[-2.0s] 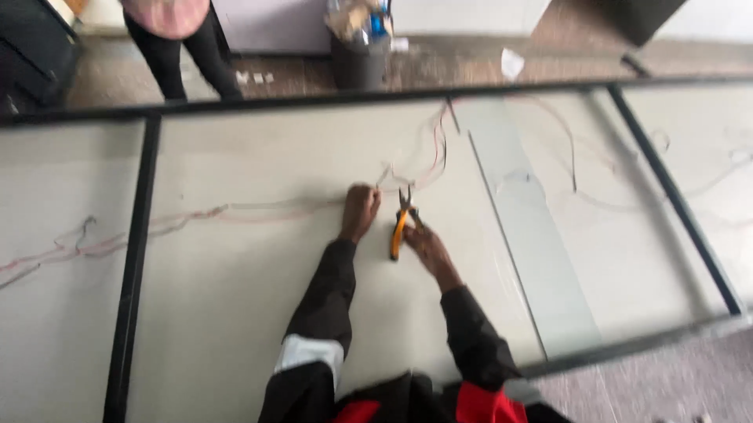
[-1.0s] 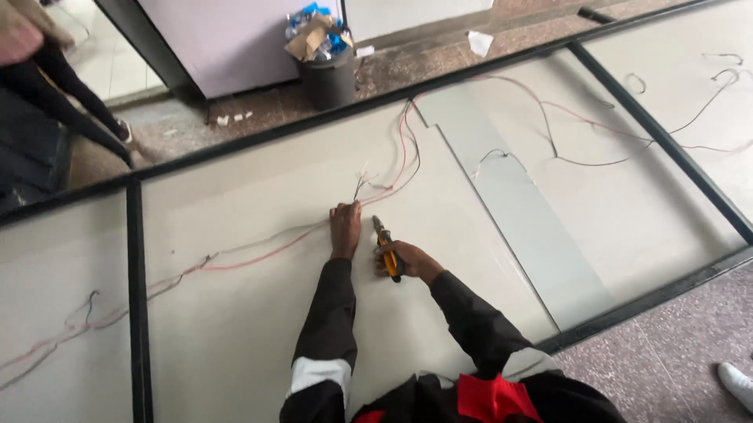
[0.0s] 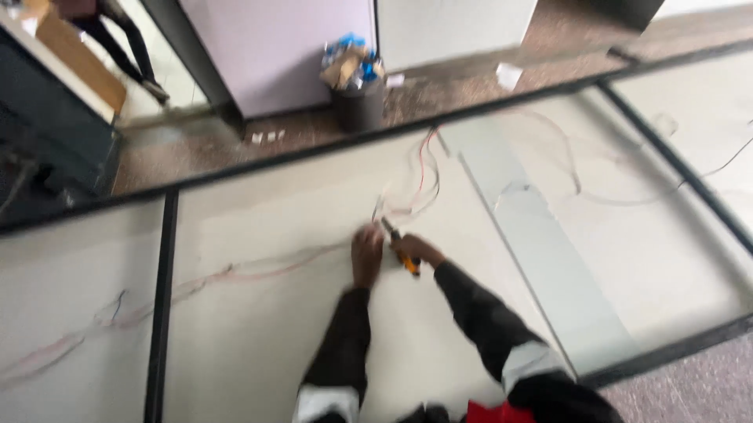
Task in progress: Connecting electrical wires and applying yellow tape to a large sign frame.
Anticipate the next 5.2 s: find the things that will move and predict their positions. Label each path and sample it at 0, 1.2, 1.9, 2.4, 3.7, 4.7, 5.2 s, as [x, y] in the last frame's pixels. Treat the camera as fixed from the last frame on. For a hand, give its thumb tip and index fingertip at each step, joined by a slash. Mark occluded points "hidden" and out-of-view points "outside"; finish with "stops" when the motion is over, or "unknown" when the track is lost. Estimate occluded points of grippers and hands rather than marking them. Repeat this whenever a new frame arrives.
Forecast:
orange and black pliers: [401, 246] [393, 236] [402, 239] [399, 254] [374, 234] [383, 230] [419, 236]
long black wire: [353, 242] [354, 247] [354, 250] [350, 246] [332, 252] [340, 249] [347, 225]
long red wire: [385, 220] [370, 235] [361, 221] [369, 223] [360, 230] [362, 233] [380, 220]
left hand: [386, 233]/[382, 232] [349, 234]/[354, 238] [358, 227]/[359, 221] [360, 223]/[367, 220] [335, 233]/[339, 227] [347, 238]/[348, 243] [349, 220]/[354, 225]
right hand: [390, 243]/[399, 256] [387, 230]/[400, 230] [410, 243]/[414, 246] [390, 256]/[395, 269] [378, 241]/[380, 246] [379, 227]/[390, 229] [412, 245]/[429, 238]

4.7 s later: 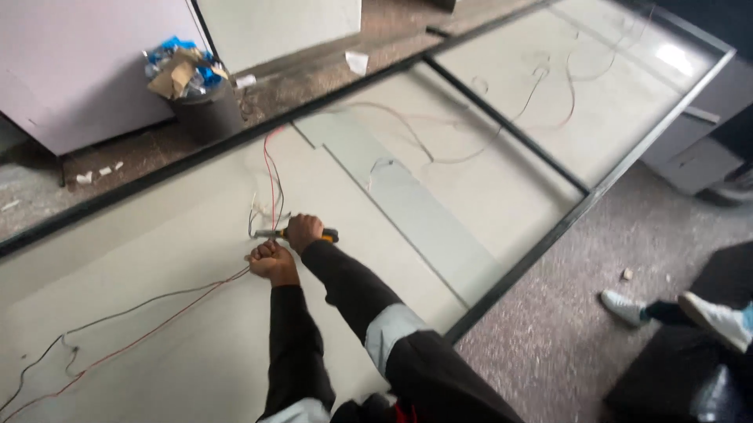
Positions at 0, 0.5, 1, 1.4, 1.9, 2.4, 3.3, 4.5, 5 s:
orange and black pliers: [293, 234] [334, 233] [350, 228] stops
long black wire: [251, 269] [250, 241] [264, 246] [248, 236] [239, 226] [250, 247] [237, 269] [236, 274] [227, 276]
long red wire: [271, 243] [287, 226] [297, 230] [283, 222] [270, 228] [272, 297] stops
left hand: [254, 255]/[258, 260] [251, 236]/[259, 239] [285, 229]/[277, 227] [262, 221]/[271, 218] [257, 211]/[254, 215] [273, 261]/[265, 264] [269, 259]/[269, 259] [262, 251]/[267, 249] [260, 252]/[262, 251]
right hand: [286, 233]/[299, 232] [326, 240]/[341, 228] [305, 239]/[300, 234] [275, 231]/[279, 232] [292, 237]/[287, 235] [280, 248]/[281, 246] [273, 248]/[274, 243] [264, 242]/[264, 241] [253, 248]/[258, 240]

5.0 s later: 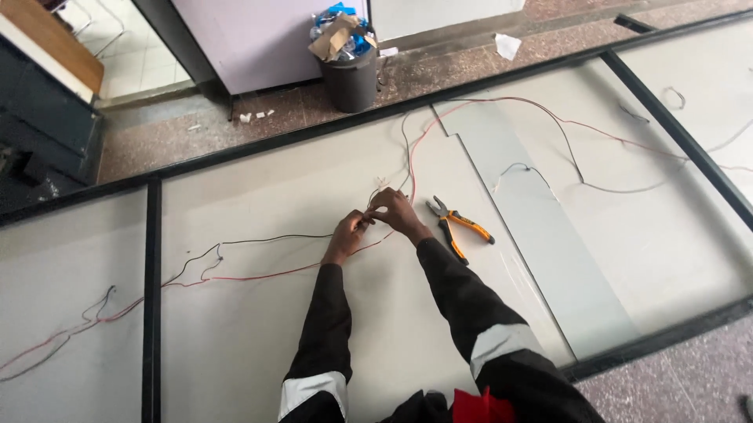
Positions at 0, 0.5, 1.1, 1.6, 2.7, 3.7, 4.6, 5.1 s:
right hand: [364, 216]/[369, 210] [361, 216]/[368, 216] [369, 224]/[376, 224] [371, 215]/[375, 217] [367, 214]/[372, 216] [363, 228]/[365, 230] [376, 206]/[372, 199] [367, 228]/[368, 228]

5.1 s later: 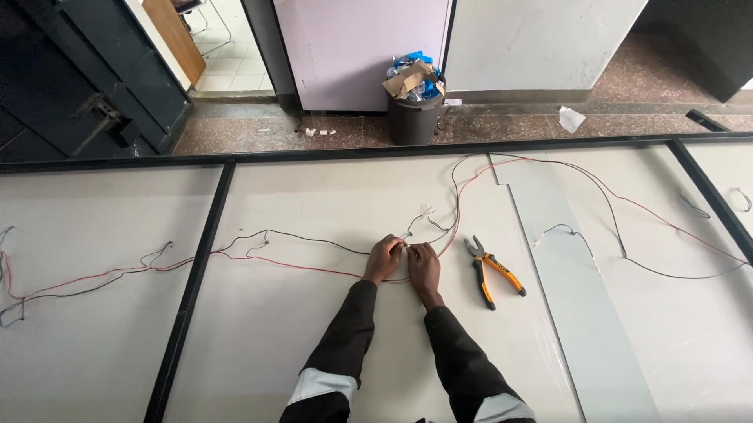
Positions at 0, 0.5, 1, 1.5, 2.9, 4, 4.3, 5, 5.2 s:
right hand: [407, 247]/[408, 248] [414, 244]/[411, 247] [410, 254]/[414, 254] [408, 253]/[413, 252] [410, 238]/[412, 239] [404, 237]/[407, 242] [404, 242]/[408, 233] [415, 227]/[414, 227] [402, 239]/[405, 238]

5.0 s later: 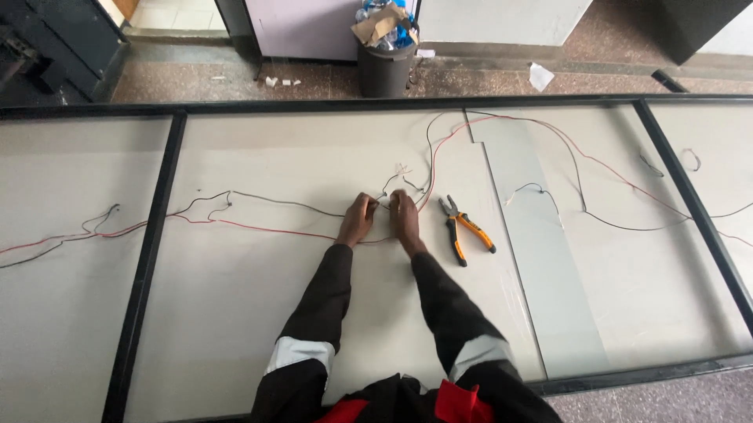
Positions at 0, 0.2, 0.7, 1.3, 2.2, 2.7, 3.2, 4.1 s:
long black wire: [348, 215] [348, 216] [346, 215] [342, 219] [360, 217] [364, 203] [343, 221] [364, 218]
short thin wire lead: [412, 183] [412, 183] [412, 183] [412, 188] [411, 199] [412, 204] stops
left hand: [376, 202]/[376, 202] [378, 204]/[375, 204] [376, 200]/[373, 202] [374, 198]/[375, 199] [398, 201]/[396, 207] [402, 191]/[396, 194] [384, 205]/[371, 198] [402, 208]/[401, 213]
right hand: [392, 194]/[390, 194] [379, 207]/[381, 205] [394, 201]/[393, 197] [401, 190]/[411, 188] [394, 219]/[393, 217] [393, 227]/[391, 224] [401, 226]/[401, 221] [394, 222]/[394, 223]

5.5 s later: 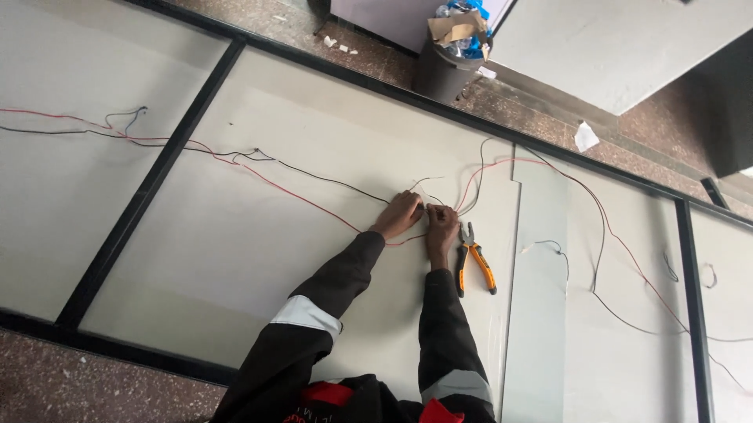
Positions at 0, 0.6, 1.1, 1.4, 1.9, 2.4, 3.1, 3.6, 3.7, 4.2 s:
right hand: [426, 202]/[431, 206] [426, 199]/[429, 200] [425, 218]/[428, 218] [415, 216]/[421, 216] [430, 206]/[432, 211] [434, 208]/[438, 208] [420, 208]/[424, 212] [424, 209]/[425, 212] [424, 211]/[425, 212] [422, 220]/[422, 207]

